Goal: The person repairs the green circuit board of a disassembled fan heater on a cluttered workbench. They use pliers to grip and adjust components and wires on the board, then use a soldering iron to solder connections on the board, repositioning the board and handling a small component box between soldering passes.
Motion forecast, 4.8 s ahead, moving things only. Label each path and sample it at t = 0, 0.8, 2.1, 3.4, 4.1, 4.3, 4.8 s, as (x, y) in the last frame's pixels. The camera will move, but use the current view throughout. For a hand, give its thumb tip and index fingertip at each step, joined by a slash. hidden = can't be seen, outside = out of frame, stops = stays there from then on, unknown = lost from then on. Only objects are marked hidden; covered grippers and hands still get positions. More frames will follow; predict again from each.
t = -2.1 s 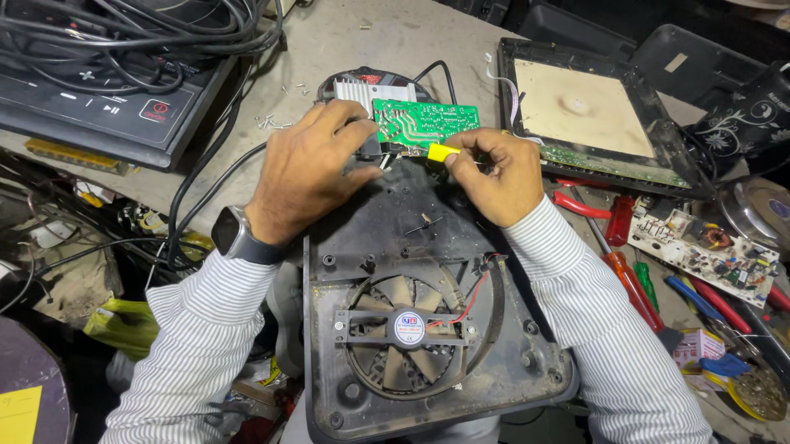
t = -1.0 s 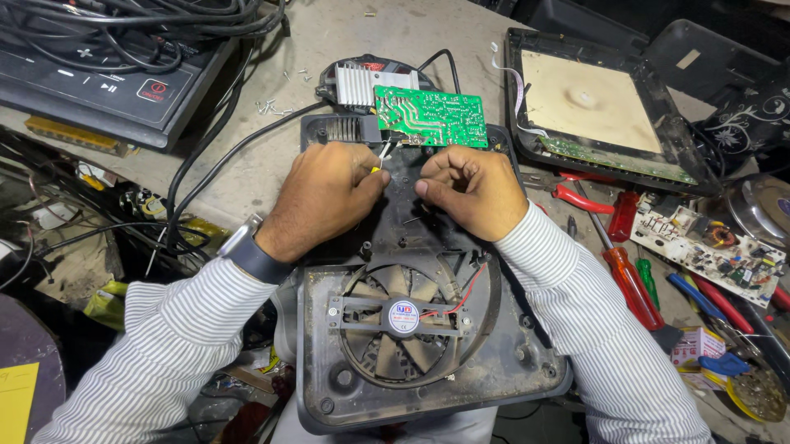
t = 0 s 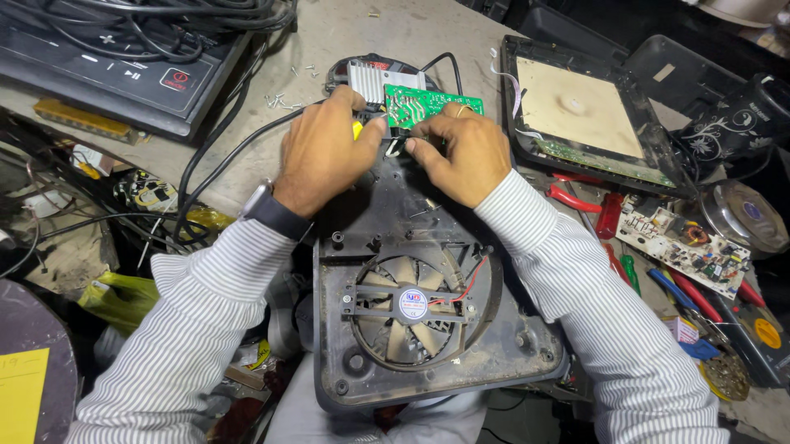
red-handled needle-nose pliers: (568, 194) (568, 194) (568, 194) (560, 181) (721, 214) (690, 185) (475, 139)
left hand: (378, 127)/(355, 107) (387, 127)/(365, 103) (380, 142)/(378, 133) (382, 142)/(384, 134) stops
right hand: (413, 148)/(421, 138) (408, 137)/(403, 131) (596, 235)/(601, 232) (555, 199)/(571, 186) (726, 208)/(693, 239) (690, 198)/(659, 207) (495, 162)/(500, 139)

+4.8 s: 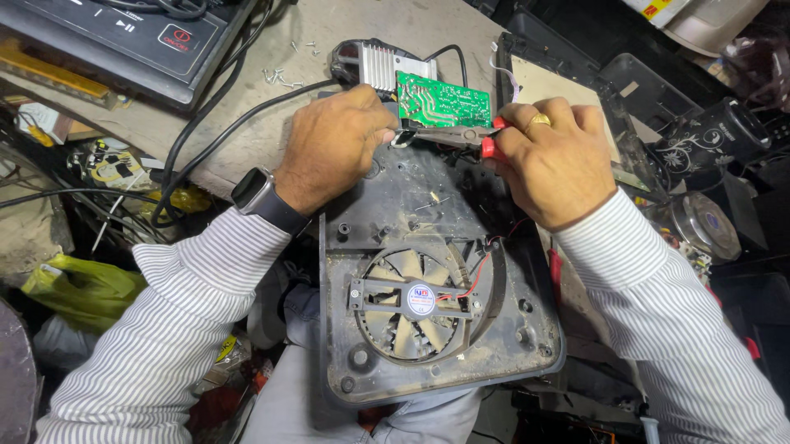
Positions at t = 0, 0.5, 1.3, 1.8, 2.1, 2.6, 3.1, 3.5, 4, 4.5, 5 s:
red-handled needle-nose pliers: (479, 139) (468, 131) stops
right hand: (499, 164)/(506, 141) (481, 154)/(495, 134) (481, 144)/(493, 130) (486, 142)/(491, 127) (488, 144)/(490, 128) (473, 160)/(486, 130) (471, 155)/(491, 127) (471, 157)/(490, 128) (468, 158)/(485, 129) stops

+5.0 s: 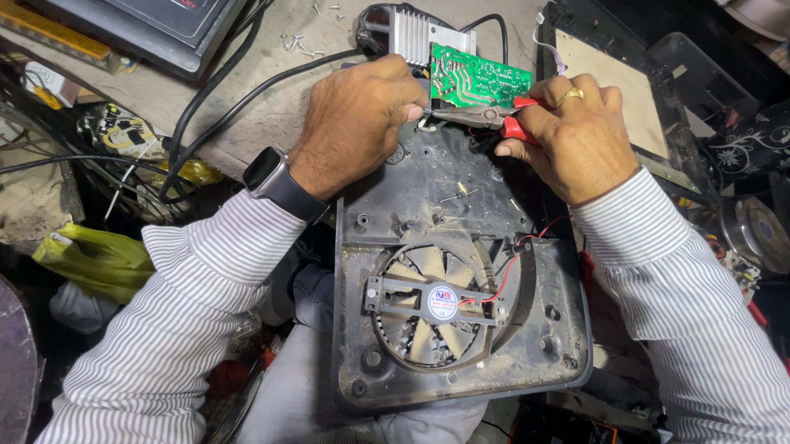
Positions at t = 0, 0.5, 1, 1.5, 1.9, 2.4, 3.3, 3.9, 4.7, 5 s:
red-handled needle-nose pliers: (499, 117) (497, 117) (496, 123) (500, 117) (501, 115) (496, 132) (523, 129) (509, 129) stops
left hand: (422, 111)/(419, 105) (422, 112)/(420, 104) (421, 117)/(415, 104) (447, 81)/(407, 112) (440, 103)/(433, 100) (437, 92)/(439, 87) (435, 94)/(436, 99) stops
right hand: (499, 154)/(523, 122) (495, 157)/(522, 120) (492, 154)/(530, 128) (489, 152)/(542, 122) (492, 147)/(538, 119) (493, 156)/(527, 160) (546, 158)/(551, 135) (534, 151)/(543, 134) stops

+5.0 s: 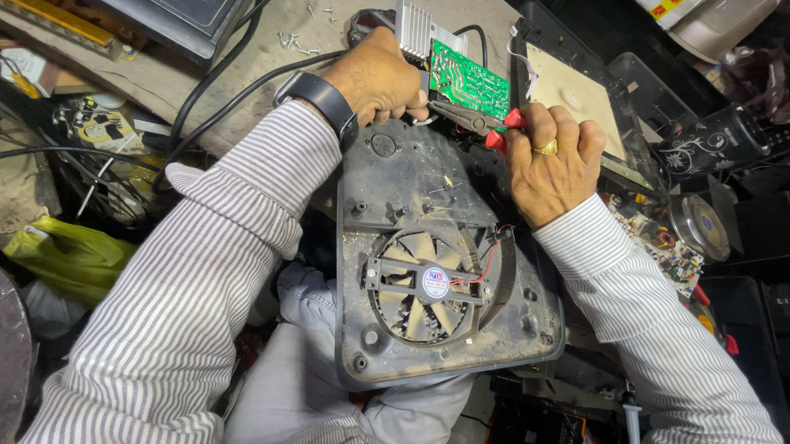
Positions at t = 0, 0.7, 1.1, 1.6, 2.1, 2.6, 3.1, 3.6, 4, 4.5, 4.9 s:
red-handled needle-nose pliers: (488, 126) (488, 126) (488, 126) (488, 125) (487, 123) (488, 120) (485, 124) (479, 140) (499, 129) (485, 128) (488, 131)
left hand: (424, 94)/(419, 96) (424, 94)/(419, 94) (421, 95)/(416, 92) (422, 92)/(418, 90) (421, 92)/(415, 94) (420, 93)/(411, 96) (420, 87)/(411, 76) (423, 88)/(411, 78) (425, 94)/(417, 94) stops
right hand: (510, 144)/(518, 133) (511, 147)/(515, 133) (513, 145)/(515, 132) (512, 145)/(517, 131) (511, 144)/(515, 130) (515, 139)/(523, 134) (493, 151)/(519, 137) (504, 147)/(498, 168) (519, 167)/(524, 141) (510, 162)/(506, 134) (511, 163)/(508, 135)

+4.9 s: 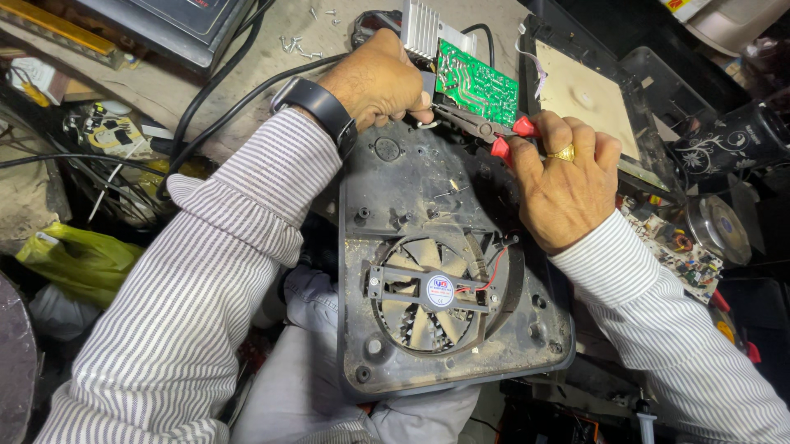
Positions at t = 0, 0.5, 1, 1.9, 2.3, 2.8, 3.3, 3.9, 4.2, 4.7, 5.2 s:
red-handled needle-nose pliers: (495, 133) (493, 129) (494, 128) (498, 136) (507, 145) (504, 137) (601, 230) (574, 233) (582, 227) stops
green circuit board with heatsink: (475, 84) (476, 82) (475, 81) (479, 83) (477, 85) (476, 84) (471, 91) (602, 163) stops
small pink and white box: hidden hidden hidden hidden hidden hidden hidden (671, 340) (671, 340) (666, 347) (614, 304)
left hand: (426, 95)/(418, 94) (426, 94)/(420, 94) (423, 94)/(416, 91) (430, 93)/(420, 70) (428, 100)/(420, 90) (425, 104)/(417, 103) (426, 96)/(406, 108) (462, 119)/(445, 114) unknown
right hand: (518, 165)/(516, 137) (519, 161)/(517, 138) (503, 167)/(520, 142) (503, 150)/(510, 174) (511, 177)/(514, 162) (516, 174)/(530, 148) (592, 252)/(610, 247) (563, 242)/(588, 239) (676, 354)/(687, 351) (635, 351)/(700, 370) (612, 319)/(646, 309)

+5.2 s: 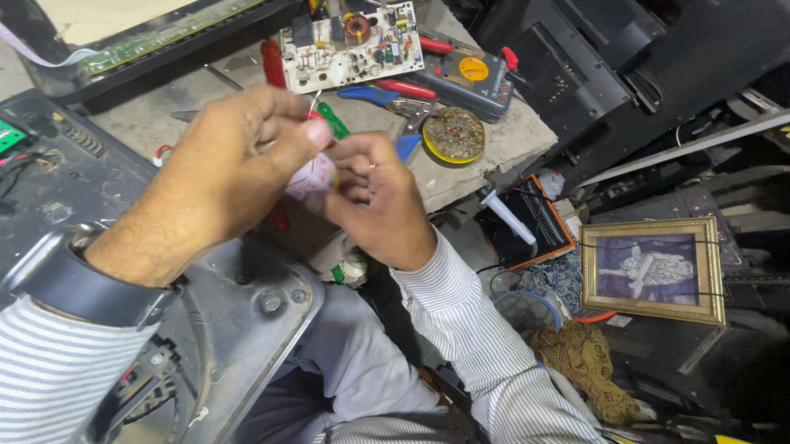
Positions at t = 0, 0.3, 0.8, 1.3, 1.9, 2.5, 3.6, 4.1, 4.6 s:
green circuit board with heatsink: (10, 136) (10, 136) (10, 136) (10, 136) (10, 136) (10, 136) (10, 136) outside outside
small pink and white box: (311, 176) (233, 170) hidden hidden hidden hidden hidden hidden hidden
round yellow flux tin: (453, 136) (456, 135) (474, 133) (426, 152) (405, 158) (396, 165) (441, 146) (426, 143) (426, 143)
left hand: (308, 136)/(300, 118) (223, 100)/(242, 115) (396, 117)/(384, 111) (400, 126)/(387, 123) (351, 130)/(343, 87) (338, 121)/(318, 89) (230, 147)/(193, 97) outside outside
right hand: (322, 192)/(346, 142) (433, 156)/(492, 123) (438, 164)/(529, 119) (392, 197)/(473, 128) (386, 198)/(458, 128) (376, 200)/(447, 135) (432, 146)/(482, 102) unknown

